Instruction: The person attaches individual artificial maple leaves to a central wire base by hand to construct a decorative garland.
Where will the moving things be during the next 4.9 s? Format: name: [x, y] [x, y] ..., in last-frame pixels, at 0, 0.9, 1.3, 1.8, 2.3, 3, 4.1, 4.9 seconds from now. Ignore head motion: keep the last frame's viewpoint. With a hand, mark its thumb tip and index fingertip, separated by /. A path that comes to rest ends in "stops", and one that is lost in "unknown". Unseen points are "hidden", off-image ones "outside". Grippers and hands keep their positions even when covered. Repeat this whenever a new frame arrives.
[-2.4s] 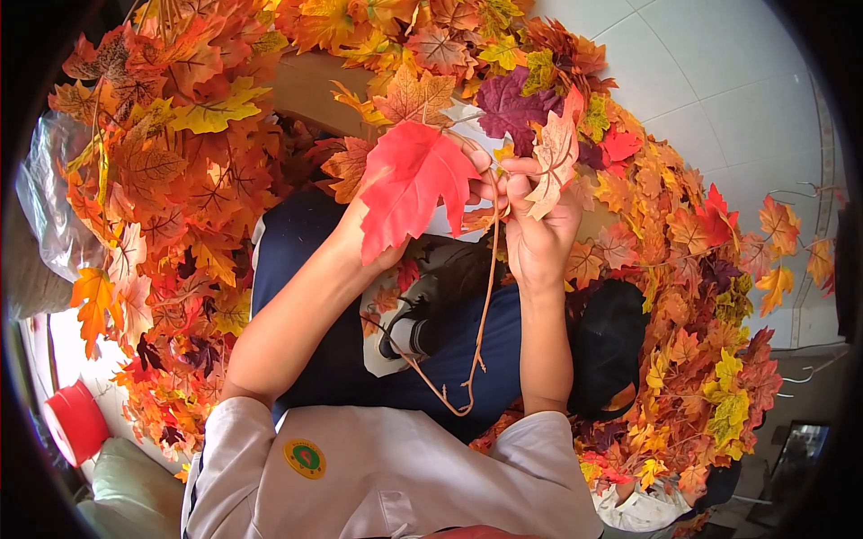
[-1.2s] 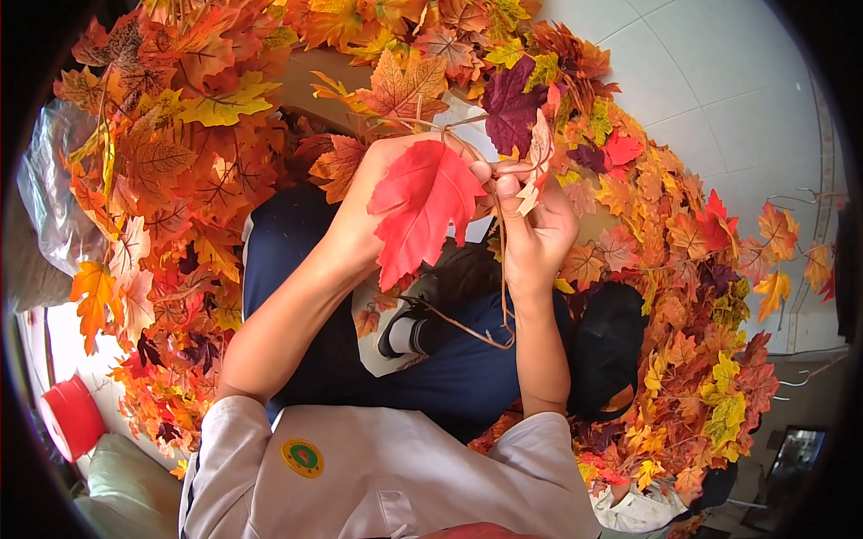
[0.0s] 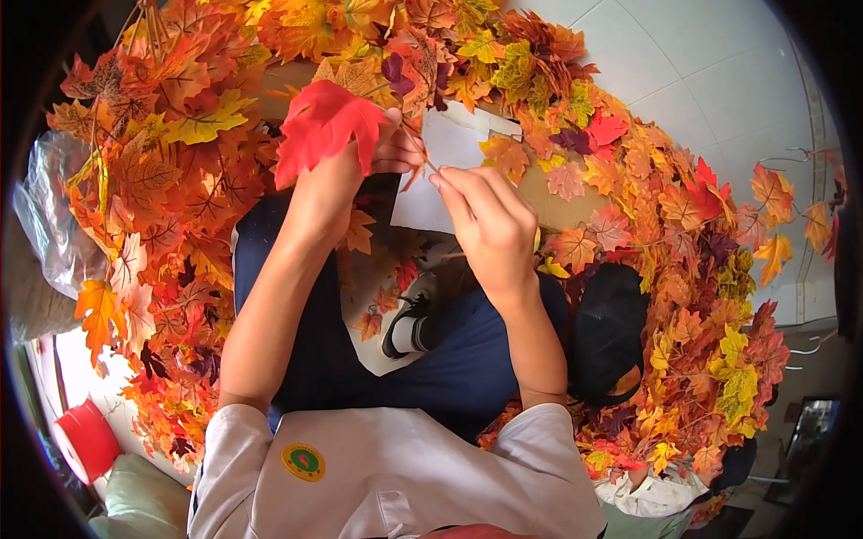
brown wire garland stem with leaves: [415, 146] [412, 136] [407, 138] [411, 140] [412, 140] [432, 138] [422, 133] [431, 137]
red and pale pink maple leaf sprig: [353, 119] [346, 61] [331, 65] [340, 57] [349, 61] [378, 58] [345, 57] [344, 47]
orange and peach maple leaf sprig: hidden hidden hidden hidden hidden hidden [452, 162] [483, 155]
yellow-green speckled leaf sprig: [578, 102] [578, 102] [578, 102] [597, 137] [589, 120] [624, 134] [587, 156] [587, 156]
left hand: [382, 117]/[401, 116] [415, 139]/[418, 153] [403, 133]/[412, 145] [403, 133]/[413, 138] [408, 129]/[415, 137] [429, 135]/[433, 148] [412, 127]/[422, 143] [418, 133]/[424, 144]
right hand: [446, 181]/[452, 169] [538, 151]/[541, 144] [537, 143]/[535, 134] [590, 126]/[586, 124] [591, 112]/[588, 109] [617, 133]/[615, 141] [472, 142]/[461, 124] [450, 143]/[452, 133]

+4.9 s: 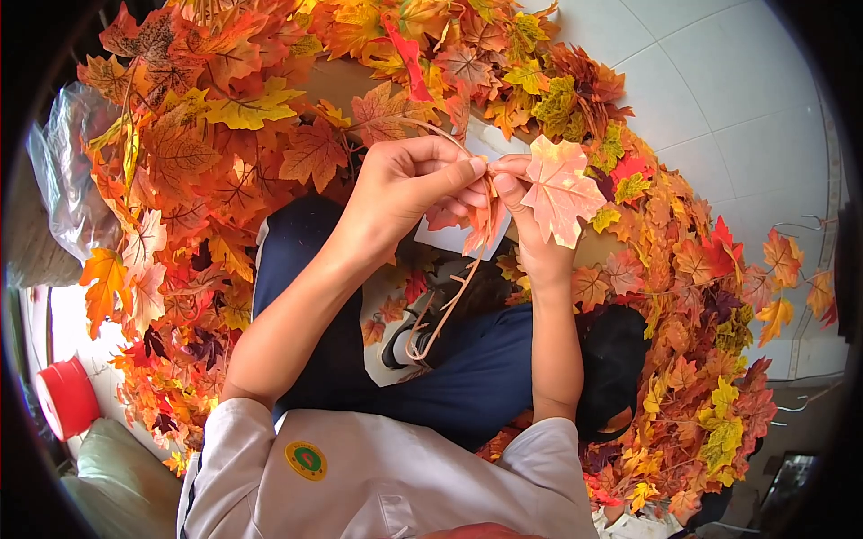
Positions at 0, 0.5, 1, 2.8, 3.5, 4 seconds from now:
brown wire garland stem with leaves: [483, 168] [481, 168] [490, 192] [435, 175] [420, 191] [421, 195]
red and pale pink maple leaf sprig: [411, 61] [405, 84] [452, 80] [327, 67] [413, 38] [433, 51]
orange and peach maple leaf sprig: [529, 195] [520, 191] [499, 181] [395, 123] [429, 110] [432, 115]
left hand: [472, 163]/[474, 174] [472, 164]/[479, 176] [490, 199]/[493, 192] [387, 129]/[405, 137] [420, 190]/[417, 192] [431, 190]/[424, 201]
right hand: [499, 177]/[501, 167] [495, 178]/[498, 171] [498, 180]/[508, 165] [467, 207]/[460, 195] [428, 216]/[422, 214] [415, 229]/[414, 250]

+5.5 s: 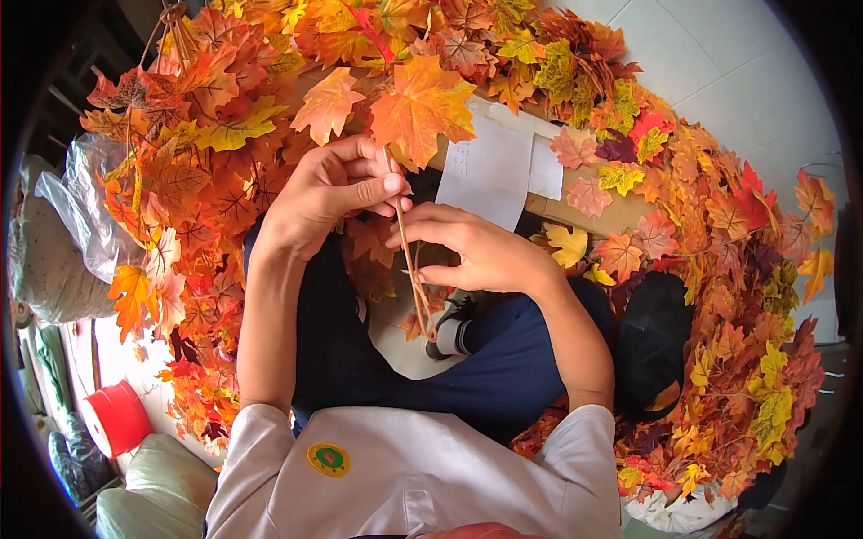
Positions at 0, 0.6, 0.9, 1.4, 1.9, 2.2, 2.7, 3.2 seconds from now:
brown wire garland stem with leaves: [395, 191] [394, 190] [403, 202] [387, 196] [381, 184] [380, 177] [406, 182] [406, 184]
red and pale pink maple leaf sprig: [371, 32] [357, 29] [406, 40] [350, 32] [359, 27] [390, 33] [346, 30] [370, 22]
orange and peach maple leaf sprig: [383, 105] [385, 105] [408, 132] [369, 113] [372, 99] [385, 98] [381, 100] [391, 101]
left hand: [397, 181]/[392, 169] [397, 177]/[392, 170] [404, 207]/[399, 203] [388, 180]/[378, 171] [381, 161]/[380, 154] [378, 160]/[386, 155] [402, 168]/[400, 155] [406, 173]/[403, 172]
right hand: [421, 275]/[398, 249] [424, 339]/[397, 303] [446, 279]/[421, 221] [444, 300]/[440, 258] [417, 305]/[412, 275] [426, 298]/[424, 275] [430, 235]/[421, 228] [425, 233]/[428, 219]

